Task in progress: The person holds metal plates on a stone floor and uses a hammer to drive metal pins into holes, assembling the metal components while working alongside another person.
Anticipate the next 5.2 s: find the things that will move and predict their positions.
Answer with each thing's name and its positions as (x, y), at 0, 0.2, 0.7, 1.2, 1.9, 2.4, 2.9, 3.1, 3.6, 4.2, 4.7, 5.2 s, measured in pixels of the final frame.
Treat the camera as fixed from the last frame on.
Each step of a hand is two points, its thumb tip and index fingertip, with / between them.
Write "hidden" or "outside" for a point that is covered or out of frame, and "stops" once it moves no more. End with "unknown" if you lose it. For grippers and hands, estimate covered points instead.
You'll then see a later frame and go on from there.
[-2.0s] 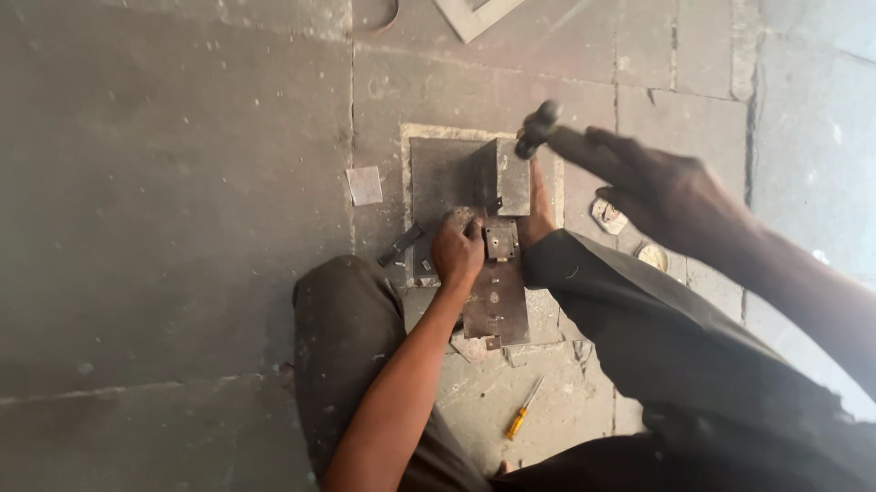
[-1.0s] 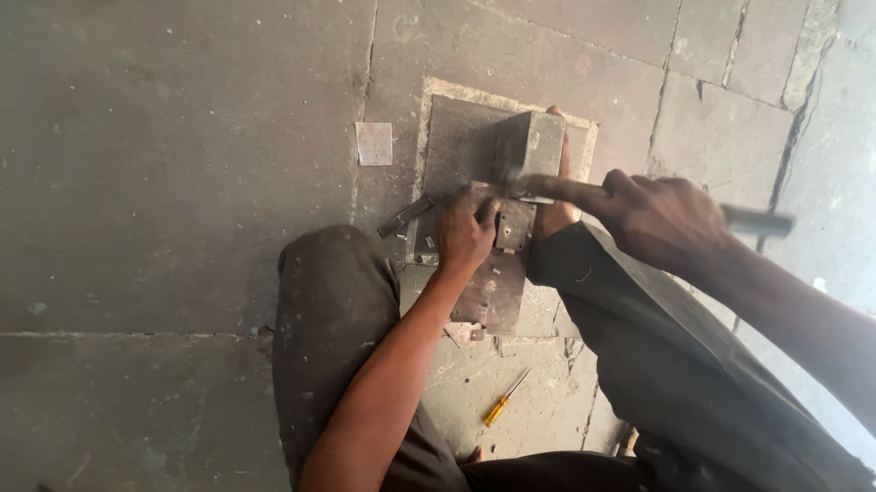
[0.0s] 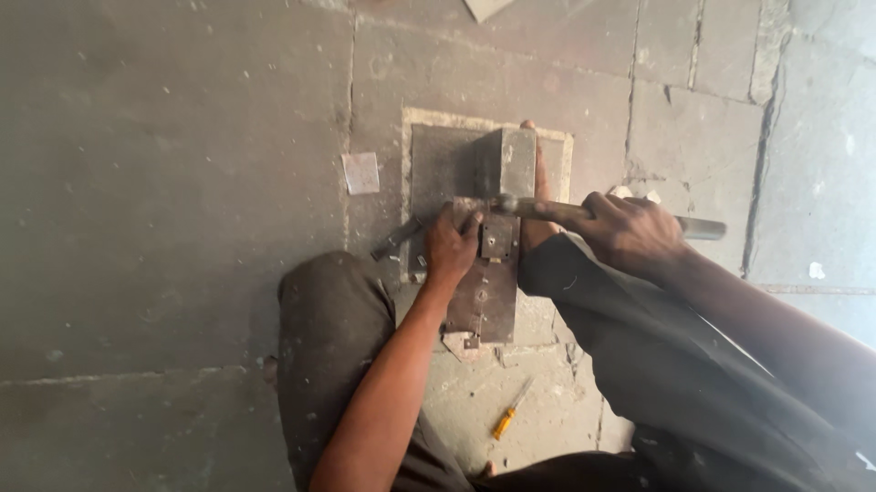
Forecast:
ball-peen hammer with wooden handle: (589, 216) (636, 191) (700, 273) (622, 246) (662, 261) (662, 261) (662, 261) (662, 261) (662, 261) (607, 219) (580, 189) (595, 203)
rusty rectangular lock plate: (483, 276) (480, 276) (484, 239) (466, 237) (549, 283) (550, 280) (578, 279) (573, 265) (494, 252) (469, 191) stops
left hand: (479, 216)/(462, 210) (479, 204)/(455, 198) (505, 163)/(480, 160) (484, 169)/(452, 166) (547, 208)/(506, 204) (543, 213)/(494, 209) (588, 214)/(573, 216) (586, 214)/(570, 212) (489, 223)/(452, 225) (477, 148)/(460, 141) stops
right hand: (574, 223)/(531, 205) (616, 195)/(590, 153) (666, 268)/(704, 216) (578, 246)/(622, 214) (592, 272)/(592, 260) (596, 255)/(600, 249) (579, 270)/(588, 241) (580, 280)/(597, 232) (589, 274)/(601, 250) (584, 251)/(611, 204) (574, 209)/(563, 172) (581, 233)/(599, 187)

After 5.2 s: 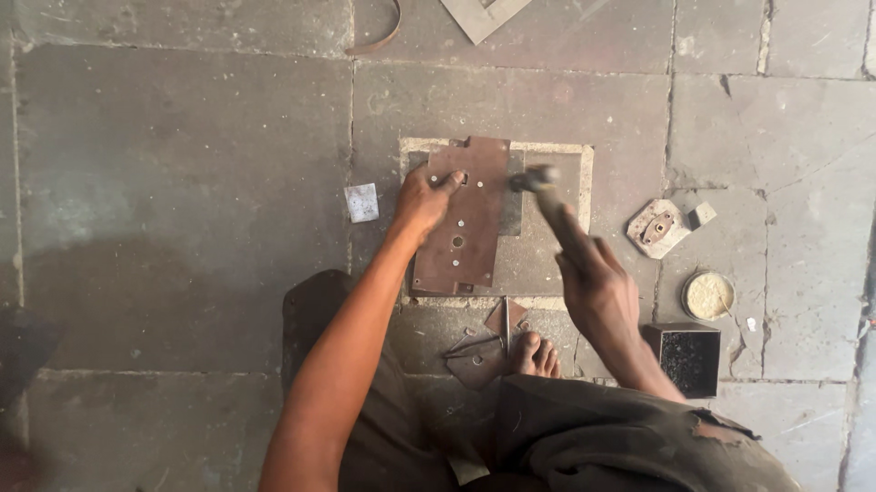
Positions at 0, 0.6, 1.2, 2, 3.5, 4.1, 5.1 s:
ball-peen hammer with wooden handle: (564, 230) (593, 332) stops
rusty rectangular lock plate: (461, 216) (518, 318) (529, 321) (568, 290) (610, 259) (529, 207) (529, 207)
heavy steel anvil block: (511, 198) (511, 198) (511, 198) (511, 198) (494, 181) (430, 107) (430, 107)
left hand: (463, 174)/(452, 168) (518, 272)/(524, 265) (532, 275)/(525, 265) (557, 293)/(549, 253) (518, 211)/(479, 154) (461, 245)/(451, 250) (460, 215)/(450, 197)
right hand: (561, 260)/(571, 211) (551, 302)/(556, 278) (555, 287)/(563, 272) (557, 283)/(565, 278) (627, 260)/(614, 252) (509, 274)/(502, 264) (565, 256)/(562, 253)

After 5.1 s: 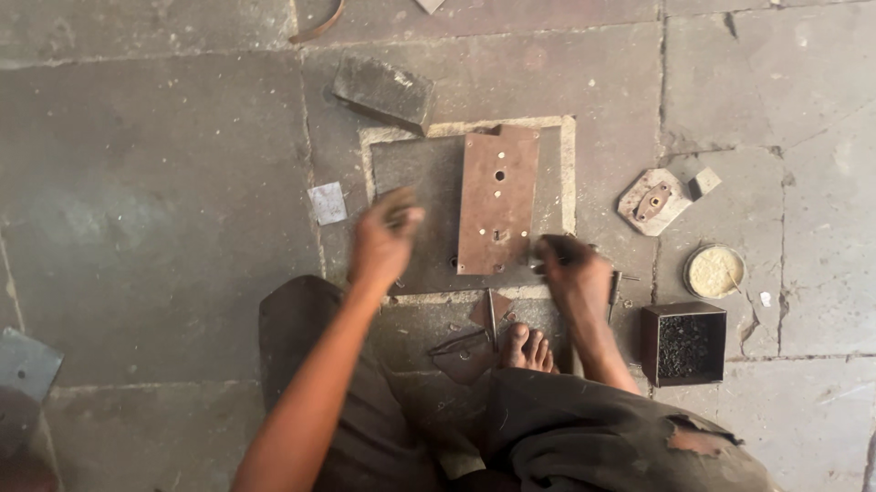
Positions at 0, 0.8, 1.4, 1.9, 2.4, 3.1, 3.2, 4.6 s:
silver oval keyhole cover: hidden hidden hidden hidden (451, 194) (491, 227) (492, 238) (495, 222)
thin marking stick: (731, 276) (739, 277) (744, 278) (747, 268) (638, 271) (482, 274) (481, 268) (508, 252)
right hand: (543, 245)/(542, 241) (724, 291)/(753, 275) (747, 286)/(764, 284) (760, 274)/(759, 268) (752, 264)/(752, 255) (498, 268)/(491, 261) (501, 267)/(497, 262) (521, 246)/(516, 240)

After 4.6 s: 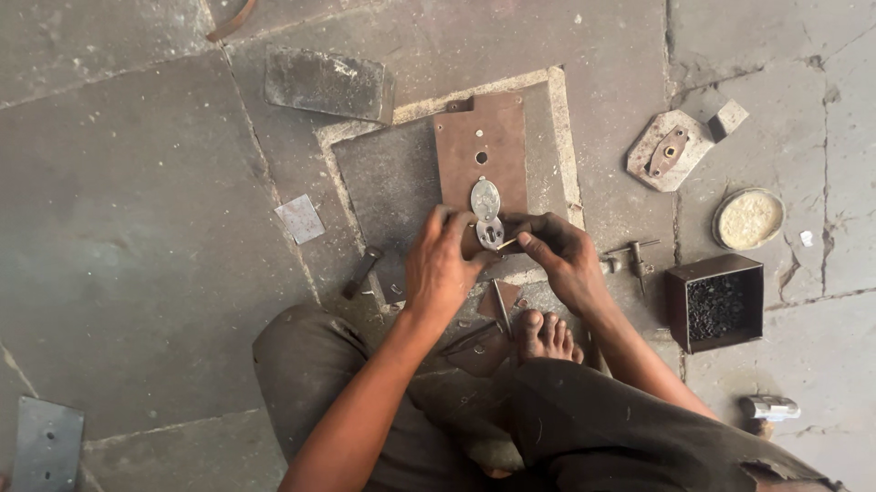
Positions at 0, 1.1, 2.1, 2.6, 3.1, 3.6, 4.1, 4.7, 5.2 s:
silver oval keyhole cover: (487, 215) (489, 206) (484, 206) (483, 205) (482, 205) (481, 205) (478, 205) stops
thin marking stick: (508, 243) (506, 241) (504, 242) (544, 221) (508, 229) (497, 228) (478, 231) hidden hidden
right hand: (521, 238)/(514, 230) (522, 235)/(514, 234) (524, 235)/(515, 230) (558, 220)/(556, 209) (528, 233)/(526, 221) (518, 231)/(513, 222) (504, 241)/(491, 227) (498, 241)/(478, 231) (494, 235)/(476, 223)

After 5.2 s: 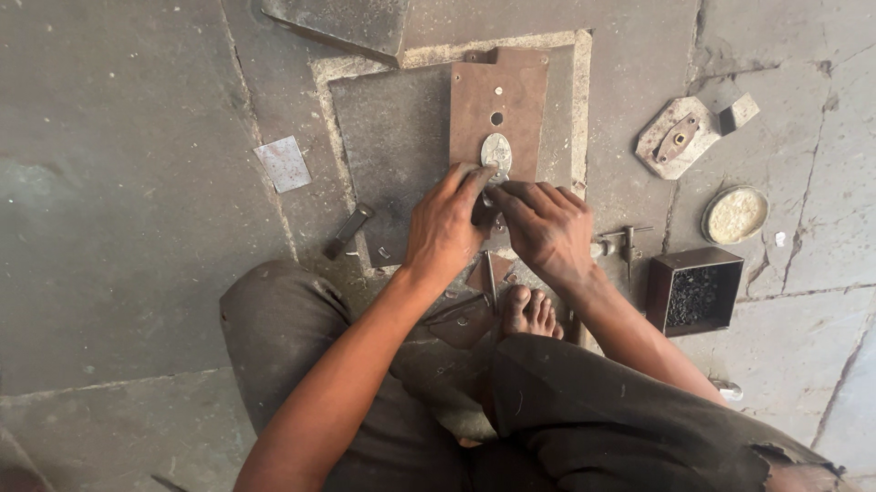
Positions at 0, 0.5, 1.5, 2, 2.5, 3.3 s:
rusty rectangular lock plate: (495, 134) (495, 134) (495, 134) (495, 134) (500, 136) (459, 197)
silver oval keyhole cover: (495, 164) (497, 171) (506, 176) (532, 178) (616, 190) (550, 176)
thin marking stick: hidden (511, 198) (686, 208) (770, 213) hidden hidden
left hand: (494, 214)/(493, 167) (498, 215)/(493, 168) (499, 218)/(496, 170) (505, 224)/(503, 165) (541, 188)/(462, 109) (461, 234)/(448, 169)
right hand: (506, 204)/(490, 188) (524, 208)/(516, 195) (694, 189)/(711, 164) (523, 171)/(545, 150) (592, 200)/(607, 169) (475, 259)/(480, 249)

